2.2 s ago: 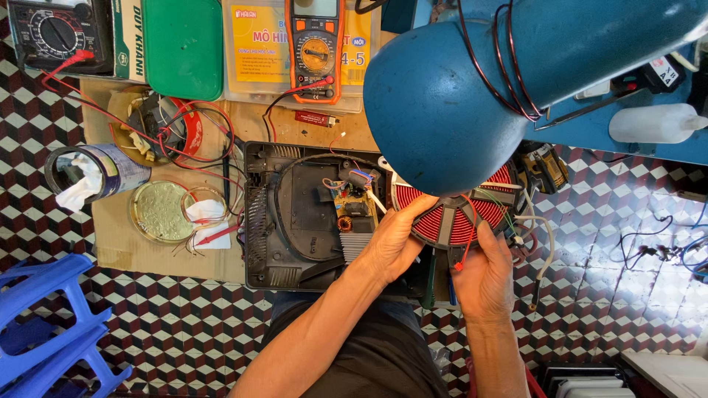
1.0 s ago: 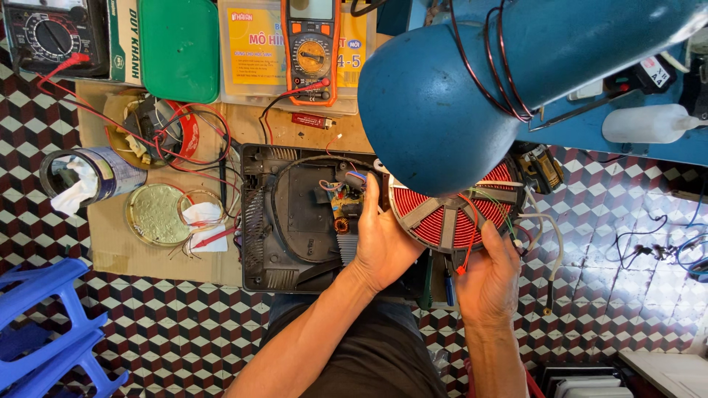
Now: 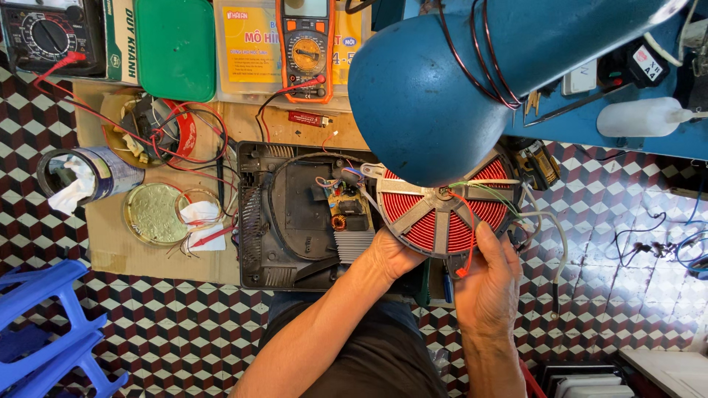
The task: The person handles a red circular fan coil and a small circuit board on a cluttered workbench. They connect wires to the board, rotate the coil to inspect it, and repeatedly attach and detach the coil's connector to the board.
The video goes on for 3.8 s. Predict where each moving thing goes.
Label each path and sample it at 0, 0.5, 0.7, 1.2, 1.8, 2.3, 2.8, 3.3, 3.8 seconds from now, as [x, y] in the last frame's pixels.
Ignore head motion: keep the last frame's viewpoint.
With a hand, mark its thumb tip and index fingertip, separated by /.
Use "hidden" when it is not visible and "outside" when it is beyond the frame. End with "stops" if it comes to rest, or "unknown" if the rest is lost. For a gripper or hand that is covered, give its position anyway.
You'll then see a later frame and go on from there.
red round induction coil: [445, 199] [449, 200] [447, 200] [450, 200] [453, 201] [447, 194] [444, 211] [499, 199] [486, 211]
small black sensor with red and green wires: [446, 193] [451, 196] [451, 195] [454, 193] [456, 195] [456, 195] [463, 205] [425, 205] [327, 201]
left hand: [418, 200]/[437, 196] [424, 206]/[439, 198] [422, 203]/[437, 198] [429, 205]/[441, 196] [430, 206]/[439, 199] [436, 206]/[443, 194] [434, 212]/[452, 202] [409, 209]/[427, 190] [311, 209]/[324, 193]
right hand: [488, 229]/[474, 215] [494, 232]/[483, 213] [491, 232]/[482, 214] [497, 232]/[477, 215] [495, 229]/[483, 218] [492, 235]/[480, 225] [485, 245]/[481, 234] [505, 260]/[461, 231] [509, 281]/[510, 260]

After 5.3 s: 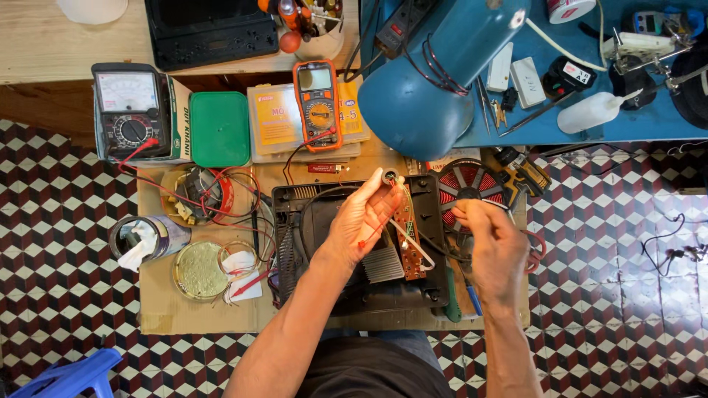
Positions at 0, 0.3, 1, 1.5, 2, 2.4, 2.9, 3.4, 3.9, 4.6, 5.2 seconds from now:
left hand: [376, 173]/[386, 176] [391, 159]/[400, 160] [385, 174]/[394, 173] [380, 174]/[392, 169] [381, 176]/[394, 175] [380, 176]/[388, 173] [375, 179]/[379, 169] stops
right hand: [475, 211]/[466, 204] [409, 172]/[418, 157] [410, 177]/[406, 175] [408, 175]/[405, 180] [409, 176]/[404, 178] [404, 179]/[405, 174] [396, 181]/[394, 170] [396, 185]/[396, 172] [392, 184]/[391, 168] [394, 186]/[398, 170] [394, 188]/[398, 172]

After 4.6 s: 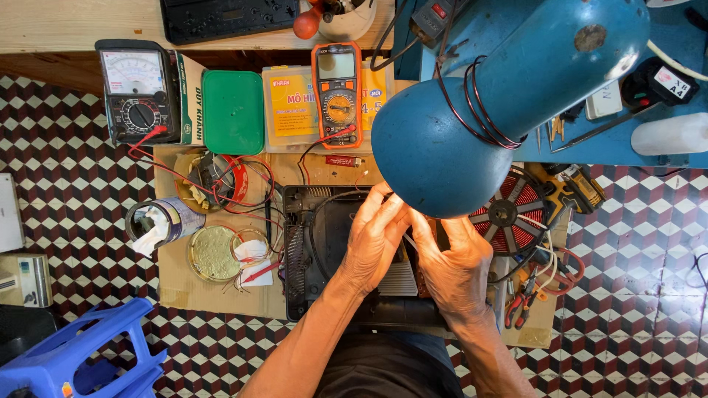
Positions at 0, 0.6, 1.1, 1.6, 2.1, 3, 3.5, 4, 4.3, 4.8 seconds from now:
left hand: [396, 196]/[406, 182] [394, 194]/[404, 182] [399, 193]/[394, 171] [428, 207]/[405, 178] [433, 214]/[415, 196] [432, 215]/[418, 184] [429, 218]/[417, 185] [435, 215]/[419, 187] [431, 218]/[417, 187] [429, 218]/[414, 183]
right hand: [416, 215]/[423, 196] [415, 217]/[422, 198] [420, 212]/[420, 199] [442, 210]/[428, 200] [440, 210]/[429, 200] [448, 205]/[431, 203] [437, 205]/[428, 197] [449, 207]/[433, 201] [436, 212]/[426, 199] [436, 214]/[426, 202]

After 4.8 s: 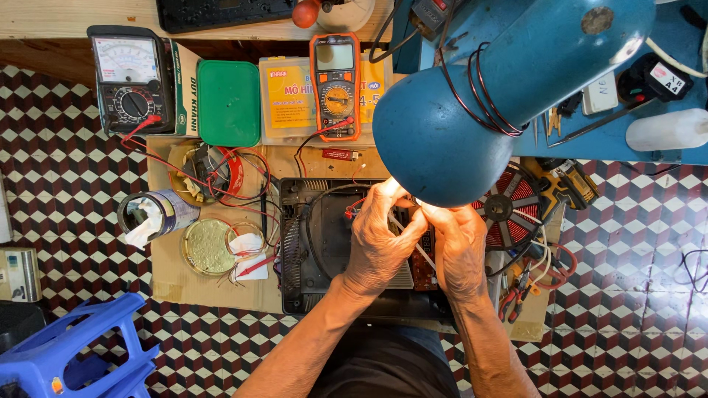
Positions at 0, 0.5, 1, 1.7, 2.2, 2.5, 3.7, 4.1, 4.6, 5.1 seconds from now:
red round induction coil: [500, 208] [500, 208] [500, 208] [500, 208] [511, 202] [529, 206] [498, 330] [471, 317] [540, 298] [457, 337]
small black sensor with red and green wires: [405, 202] [403, 202] [369, 201] [359, 279] [409, 319] [394, 330] [436, 320] [450, 329] [468, 340] [462, 320]
left hand: [424, 211]/[409, 175] [425, 207]/[408, 171] [364, 211]/[352, 175] [336, 293]/[339, 257] [408, 344]/[399, 300] [386, 350]/[382, 313] [433, 337]/[427, 311] [434, 334]/[442, 306] [454, 360]/[459, 308] [431, 328]/[426, 285]
right hand: [431, 207]/[421, 195] [437, 202]/[422, 195] [447, 253]/[433, 235] [501, 239]/[512, 203] [504, 233]/[510, 200] [534, 228]/[528, 203] [548, 331]/[532, 304] [527, 319]/[509, 297] [547, 315]/[499, 273] [514, 324]/[500, 305]

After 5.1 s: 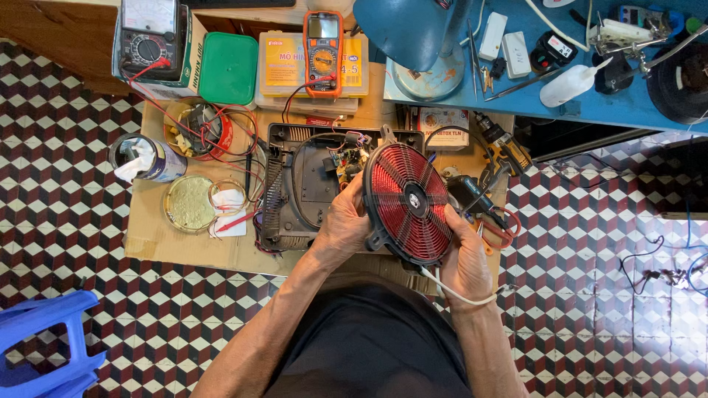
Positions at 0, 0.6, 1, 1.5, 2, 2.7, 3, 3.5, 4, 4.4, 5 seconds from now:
red round induction coil: [409, 201] [398, 198] [392, 196] [390, 193] [385, 198] [389, 196] [394, 196] stops
small black sensor with red and green wires: [414, 200] [402, 197] [395, 195] [396, 191] [391, 197] [393, 196] [398, 194] [393, 193] [399, 194] stops
left hand: [390, 212]/[385, 172] [368, 204]/[373, 192] [358, 208]/[369, 205] [357, 202]/[366, 198] [360, 208]/[368, 201] [364, 208]/[370, 204] [353, 210]/[370, 209] [323, 193]/[368, 188] [389, 217]/[400, 209] [385, 209]/[395, 204] [381, 210]/[397, 210]
right hand: [453, 211]/[442, 201] [447, 204]/[434, 192] [442, 202]/[431, 188] [435, 201]/[421, 193] [430, 205]/[417, 200] [428, 210]/[419, 199] [432, 211]/[424, 199] [437, 207]/[435, 194] [435, 210]/[430, 197] stops

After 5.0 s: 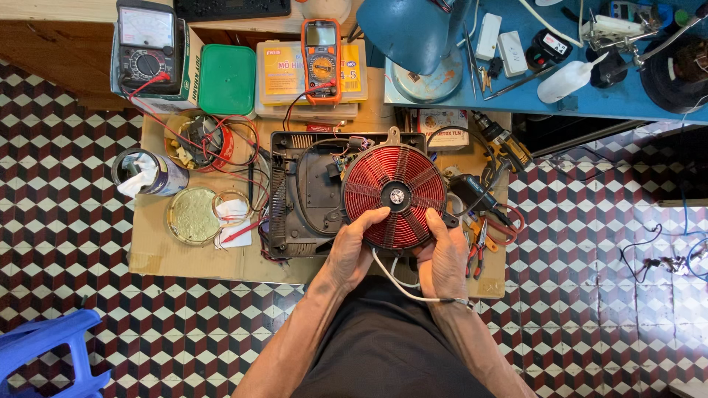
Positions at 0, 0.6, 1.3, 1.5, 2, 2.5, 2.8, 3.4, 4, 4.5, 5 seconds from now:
red round induction coil: [395, 197] [388, 186] [391, 164] [406, 166] [399, 161] [386, 170] [387, 170] [394, 177] [396, 183] stops
small black sensor with red and green wires: [396, 196] [387, 185] [385, 164] [400, 166] [408, 157] [387, 170] [388, 167] [399, 175] [406, 184] stops
left hand: [380, 211]/[395, 211] [371, 199]/[385, 194] [366, 175]/[380, 174] [376, 179]/[363, 164] [371, 150]/[410, 151] [335, 149]/[381, 149] [338, 142]/[387, 154] [392, 191]/[394, 196] [388, 195]/[384, 200] [391, 200]/[392, 204] [384, 199]/[385, 203]
right hand: [432, 213]/[430, 197] [426, 217]/[426, 198] [408, 189]/[408, 172] [412, 186]/[413, 170] [381, 195]/[401, 157] [412, 180]/[418, 160] [393, 176]/[395, 156] [403, 181]/[402, 166] [411, 181]/[408, 178] [405, 189]/[405, 180] [407, 189]/[407, 186]

